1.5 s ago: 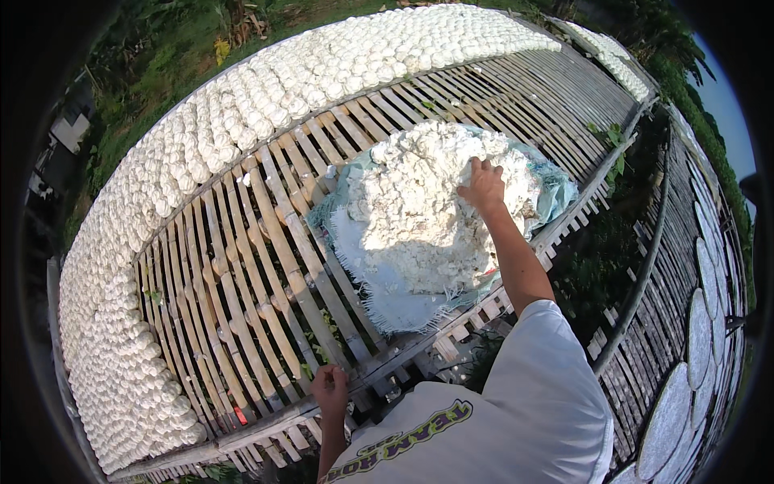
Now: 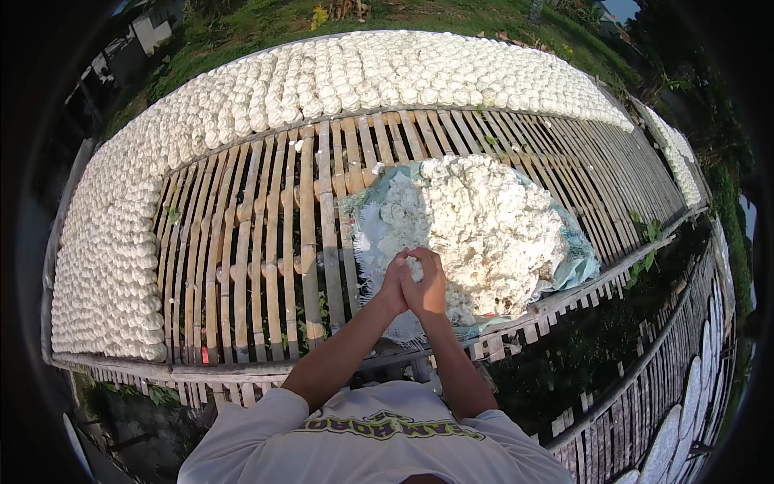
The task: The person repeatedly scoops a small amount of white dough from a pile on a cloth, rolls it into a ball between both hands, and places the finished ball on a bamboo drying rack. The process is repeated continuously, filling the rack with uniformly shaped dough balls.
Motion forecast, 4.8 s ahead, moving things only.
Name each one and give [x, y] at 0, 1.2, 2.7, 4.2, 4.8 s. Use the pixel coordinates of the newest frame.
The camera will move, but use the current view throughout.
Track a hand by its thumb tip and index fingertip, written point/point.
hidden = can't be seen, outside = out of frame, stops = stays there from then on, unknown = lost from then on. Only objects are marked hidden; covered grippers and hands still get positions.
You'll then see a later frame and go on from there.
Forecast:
white dough ball: [414, 269] [404, 282] [296, 310] [240, 332] [237, 338]
left hand: [405, 246]/[422, 250] [388, 252]/[411, 259] [265, 294]/[299, 286] [222, 309]/[244, 309] [228, 307]/[245, 310]
right hand: [408, 261]/[413, 251] [500, 220]/[503, 212] [276, 310]/[275, 295] [223, 349]/[227, 323] [218, 348]/[216, 332]

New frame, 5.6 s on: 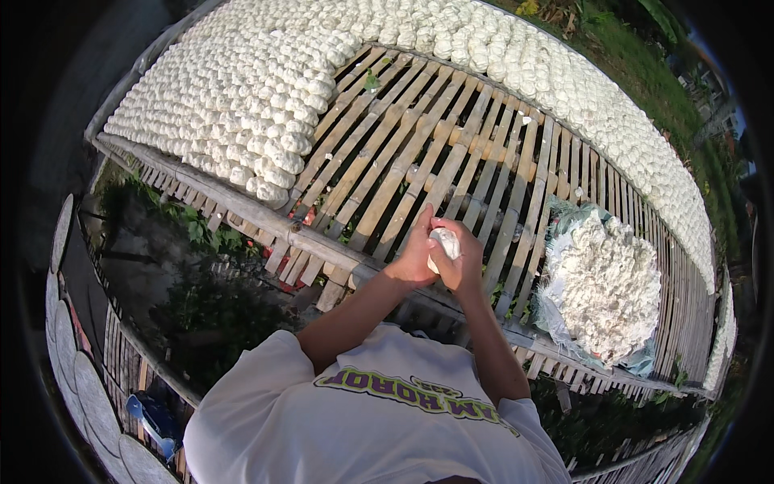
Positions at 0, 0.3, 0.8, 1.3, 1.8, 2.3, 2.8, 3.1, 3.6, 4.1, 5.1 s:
white dough ball: [443, 248] [436, 246] [444, 241] [452, 234] [442, 242] [442, 256] [450, 247] [445, 249] [446, 245] [440, 247] [446, 240]
right hand: [425, 242]/[438, 219] [423, 243]/[436, 215] [425, 240]/[440, 214] [425, 239]/[445, 215] [425, 245]/[451, 216] [427, 249]/[441, 235] [431, 244]/[437, 233] [433, 240]/[435, 232] [430, 243]/[439, 230] [432, 239]/[442, 232] [428, 242]/[447, 214]

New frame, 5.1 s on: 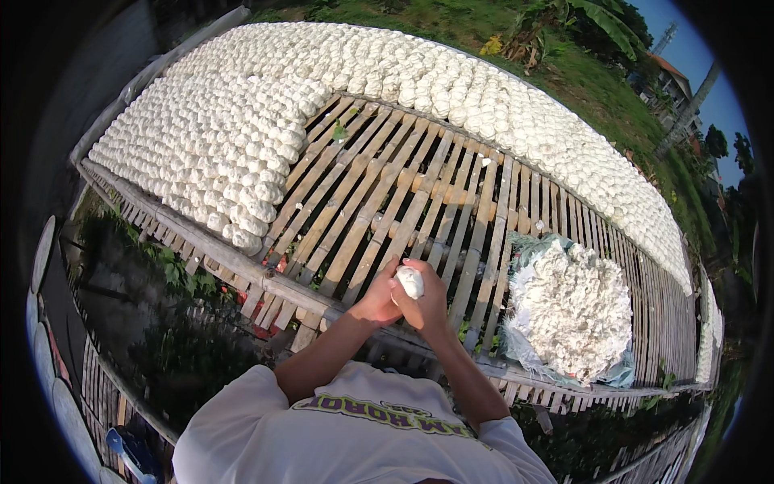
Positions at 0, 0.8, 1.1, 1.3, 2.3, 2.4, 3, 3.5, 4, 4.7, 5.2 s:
white dough ball: [409, 282] [406, 279] [396, 284] [408, 278] [399, 280] [405, 278] [384, 254] [364, 187] [326, 124] hidden hidden
left hand: [395, 256]/[422, 267] [386, 245]/[413, 255] [387, 241]/[417, 255] [380, 246]/[408, 253] [388, 246]/[420, 257] [385, 246]/[416, 256] [350, 246]/[367, 244] [313, 285]/[306, 273] [322, 287]/[314, 282] [316, 297]/[309, 293] [307, 268]/[303, 269]
right hand: [391, 285]/[408, 258] [385, 283]/[404, 257] [381, 292]/[396, 261] [386, 278]/[406, 251] [377, 286]/[401, 256] [382, 278]/[406, 253] [378, 252]/[384, 237] [357, 181]/[362, 179] [317, 124]/[324, 118] [389, 183]/[386, 184] [554, 320]/[551, 319]

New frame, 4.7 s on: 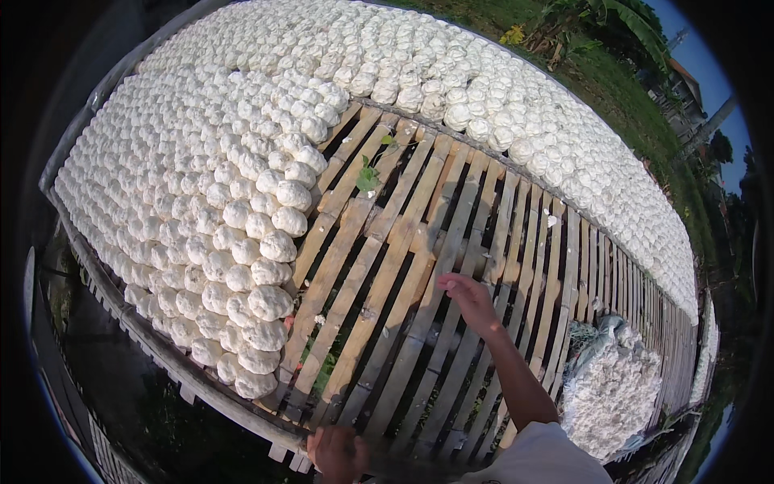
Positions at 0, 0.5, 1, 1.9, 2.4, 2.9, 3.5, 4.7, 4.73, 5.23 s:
white dough ball: hidden hidden hidden [643, 381] [638, 412] [577, 423] [585, 419] [600, 424] [600, 424] [603, 418]
left hand: [360, 440]/[350, 433] [346, 413]/[338, 410] [478, 447]/[474, 435] [497, 435]/[494, 428] [603, 402]/[598, 403] [590, 408]/[568, 395] [595, 408]/[571, 396] [616, 405]/[604, 400] [618, 405]/[606, 400] [604, 394]/[603, 399]
right hand: [450, 282]/[441, 276] [595, 422]/[592, 418] [641, 389]/[657, 382] [637, 383]/[647, 377] [648, 408]/[645, 402] [583, 428]/[593, 412] [589, 422]/[597, 410] [619, 413]/[620, 400] [616, 413]/[615, 401] [610, 423]/[621, 412]

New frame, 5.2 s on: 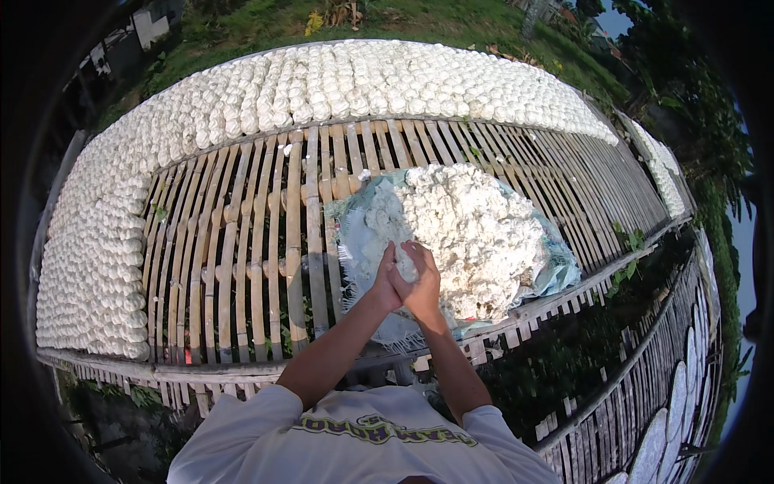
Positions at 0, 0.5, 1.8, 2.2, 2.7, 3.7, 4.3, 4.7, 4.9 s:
white dough ball: [406, 265] [408, 262] [391, 264] [360, 286] [298, 301] [228, 341] [192, 334] stops
left hand: [389, 241]/[413, 248] [390, 237]/[408, 256] [368, 230]/[407, 239] [343, 244]/[385, 256] [285, 264]/[316, 274] [213, 318]/[233, 314] [180, 316]/[201, 308] [178, 313]/[195, 311] [175, 318]/[191, 314]
right hand: [400, 263]/[410, 244] [399, 259]/[410, 242] [471, 221]/[477, 204] [351, 282]/[352, 256] [293, 299]/[298, 268] [211, 349]/[208, 326] [178, 345]/[169, 318] [179, 349]/[175, 323] [179, 346]/[176, 318]

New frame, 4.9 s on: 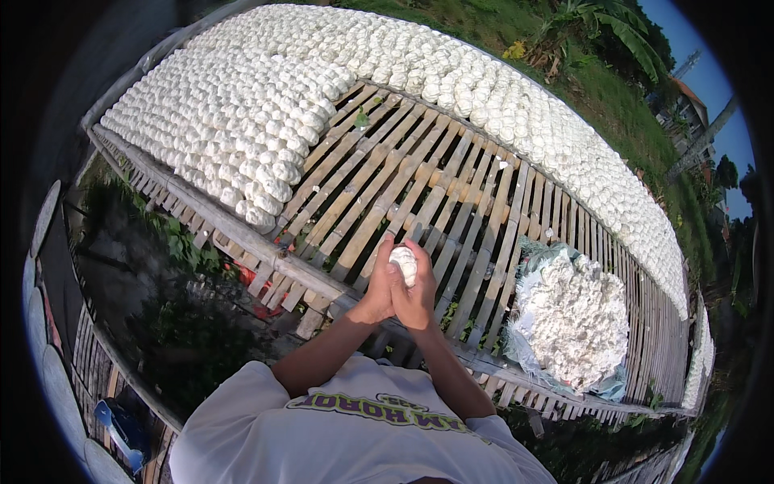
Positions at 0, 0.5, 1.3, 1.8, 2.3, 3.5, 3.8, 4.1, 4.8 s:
white dough ball: [403, 265] [400, 277] [408, 281] [400, 289] [405, 298] [404, 298] [405, 301] [403, 304] [402, 295]
left hand: [385, 235]/[413, 247] [390, 238]/[419, 251] [399, 246]/[418, 258] [393, 252]/[413, 264] [399, 259]/[422, 274] [396, 256]/[420, 274] [389, 258]/[420, 276] [392, 262]/[420, 280] [390, 255]/[415, 272]
right hand: [388, 268]/[408, 241] [379, 281]/[410, 249] [393, 278]/[407, 258] [385, 297]/[390, 279] [388, 298]/[391, 288] [392, 299]/[396, 278] [397, 287]/[397, 279] [385, 301]/[390, 290] [385, 298]/[396, 274]

